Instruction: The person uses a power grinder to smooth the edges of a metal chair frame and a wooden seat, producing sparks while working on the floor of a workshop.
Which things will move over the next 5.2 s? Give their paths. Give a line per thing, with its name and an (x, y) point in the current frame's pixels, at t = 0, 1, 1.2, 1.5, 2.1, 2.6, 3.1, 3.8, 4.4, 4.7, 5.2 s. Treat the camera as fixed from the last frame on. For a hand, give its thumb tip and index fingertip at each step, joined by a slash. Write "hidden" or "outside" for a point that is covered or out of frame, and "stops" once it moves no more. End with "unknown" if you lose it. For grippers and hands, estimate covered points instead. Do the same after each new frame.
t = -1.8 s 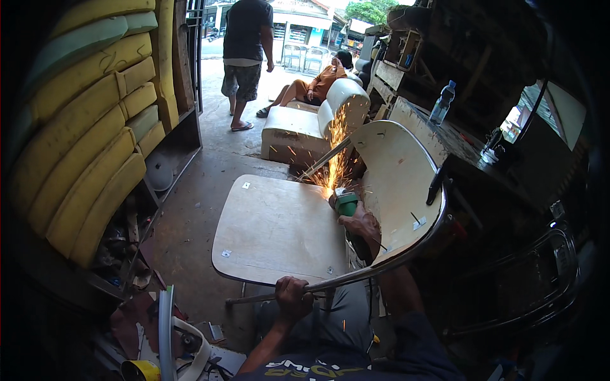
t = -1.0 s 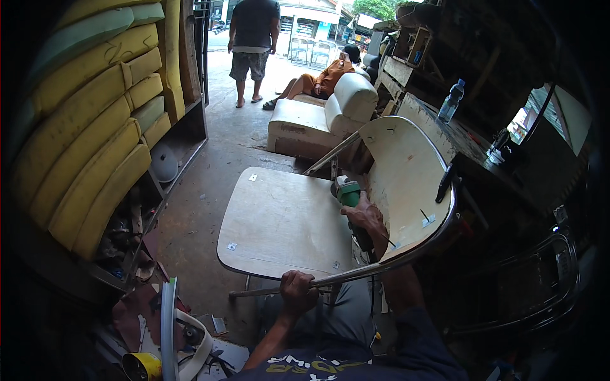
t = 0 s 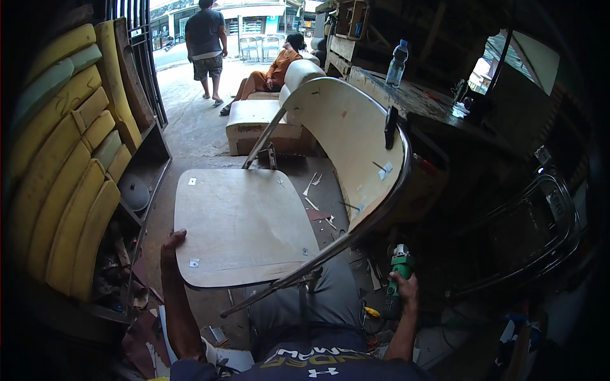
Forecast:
metal folding chair with plywood seat and back: (272, 224) (249, 249) (241, 256) (237, 265) (238, 282) (230, 285) stops
green angle grinder: (400, 271) (402, 308) (397, 300) (380, 274) (362, 262) (355, 259) stops
left hand: (180, 232)/(187, 226) (201, 235)/(195, 225) (175, 257)/(169, 246) (168, 275)/(161, 261) (185, 307)/(168, 286) (199, 319)/(172, 295) stops
right hand: (392, 273)/(399, 269) (397, 314)/(404, 310) (390, 304)/(398, 298) (372, 285)/(384, 271) (360, 276)/(371, 254) (355, 272)/(366, 253) stops

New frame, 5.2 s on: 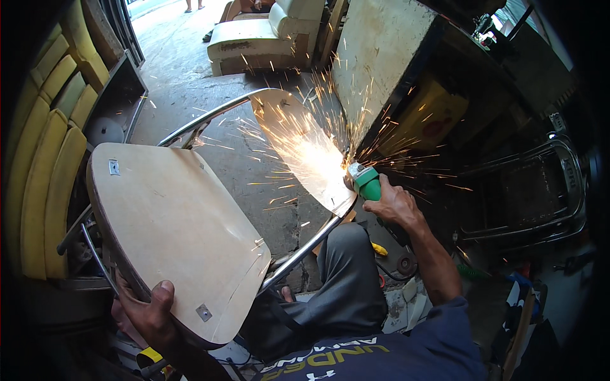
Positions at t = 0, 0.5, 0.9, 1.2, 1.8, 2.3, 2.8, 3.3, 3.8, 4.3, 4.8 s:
green angle grinder: (370, 188) (369, 188) (370, 183) (373, 194) (363, 203) stops
right hand: (369, 207)/(383, 182) (369, 207)/(383, 184) (367, 202)/(382, 176) (371, 213)/(383, 183) (363, 223)/(375, 193) stops

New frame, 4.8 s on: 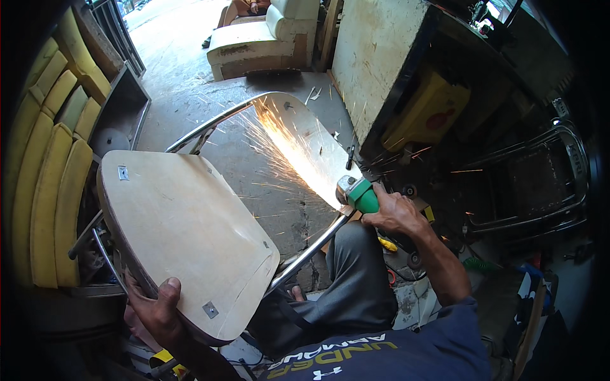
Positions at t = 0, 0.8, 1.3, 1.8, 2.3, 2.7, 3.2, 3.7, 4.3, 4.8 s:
metal folding chair with plywood seat and back: (213, 231) (213, 230) (204, 223) (223, 224) (250, 213) (270, 217) (235, 202) (227, 189) (260, 174) (250, 159)
green angle grinder: (366, 199) (364, 166) (323, 137) (399, 145) (413, 156) (409, 157) (428, 161) (443, 168) (459, 187) (446, 197)
left hand: (169, 281)/(141, 253) (171, 283)/(141, 254) (174, 284)/(145, 252) (169, 276)/(148, 243) (191, 230)/(172, 204) (263, 282)/(233, 270) (341, 255)/(336, 251) (334, 240)/(329, 235) (290, 169)/(286, 162) (235, 158)/(232, 150)
right hand: (369, 219)/(377, 190) (360, 185)/(372, 155) (317, 152)/(332, 130) (383, 154)/(405, 139) (400, 166)/(417, 148) (399, 167)/(416, 150) (417, 169)/(439, 153) (431, 173)/(451, 161) (449, 190)/(464, 178) (439, 204)/(445, 190)

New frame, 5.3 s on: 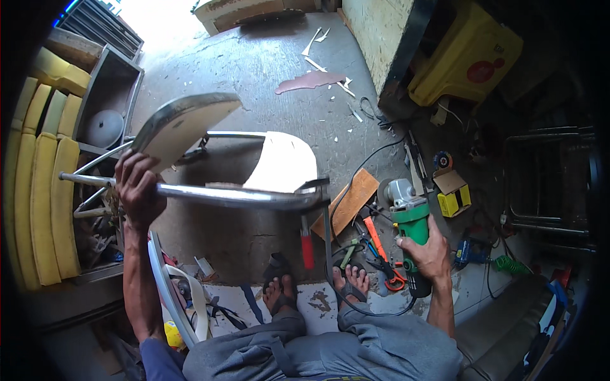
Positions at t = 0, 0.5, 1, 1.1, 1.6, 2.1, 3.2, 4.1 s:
metal folding chair with plywood seat and back: (200, 152) (192, 120) (191, 175) (183, 187) (202, 220) stops
green angle grinder: (413, 227) (449, 277) (409, 232) (388, 214) (337, 192) (327, 192) stops
left hand: (155, 173)/(153, 175) (142, 107)/(151, 101) (146, 217)/(140, 227) (155, 240)/(152, 247) (188, 282)/(196, 274) stops
right hand: (403, 239)/(417, 216) (438, 285)/(454, 266) (401, 248)/(418, 214) (383, 231)/(397, 195) (338, 210)/(344, 174) (329, 209)/(335, 171) (324, 206)/(327, 170) (325, 209)/(330, 172)

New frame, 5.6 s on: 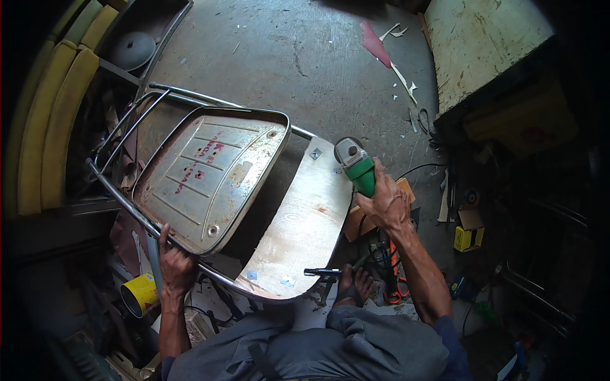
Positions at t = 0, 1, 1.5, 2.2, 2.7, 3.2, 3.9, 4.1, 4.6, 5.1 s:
green angle grinder: (363, 177) (345, 174) (344, 175) (343, 175) (342, 174) (341, 172) (341, 170) (339, 170) (364, 172) (386, 229)
right hand: (360, 195)/(377, 157) (344, 193)/(358, 154) (342, 194)/(357, 155) (341, 194)/(357, 156) (339, 194)/(356, 155) (338, 191)/(355, 154) (338, 189)/(354, 151) (338, 189)/(354, 150) (355, 188)/(376, 153) (375, 242)/(390, 222)

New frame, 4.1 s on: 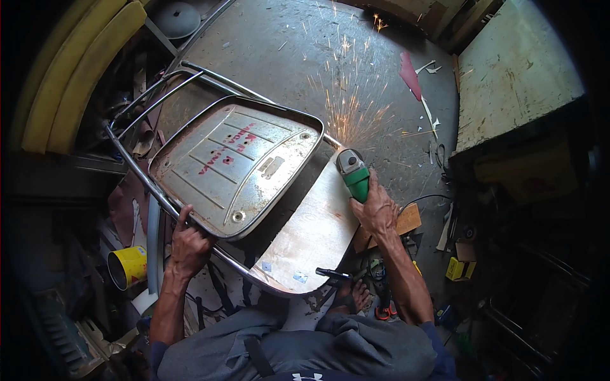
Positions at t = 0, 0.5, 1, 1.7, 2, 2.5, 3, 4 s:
metal folding chair with plywood seat and back: (245, 170) (247, 171) (248, 173) (246, 173) (245, 166) (238, 146) (236, 145) (241, 147)
green angle grinder: (358, 185) (381, 192) (391, 247) (383, 255) (394, 255) (371, 247) (363, 243) (367, 230)
left hand: (211, 233)/(220, 228) (211, 234)/(218, 229) (204, 238)/(217, 227) (203, 234)/(218, 222) (206, 248)/(215, 224) (184, 196)/(205, 175) (182, 203)/(204, 180) (183, 210)/(208, 184)
right hand: (354, 202)/(375, 170) (371, 204)/(396, 176) (380, 257)/(395, 241) (375, 261)/(386, 248) (386, 259)/(393, 246) (365, 251)/(369, 241) (357, 245)/(362, 233) (362, 235)/(365, 226)

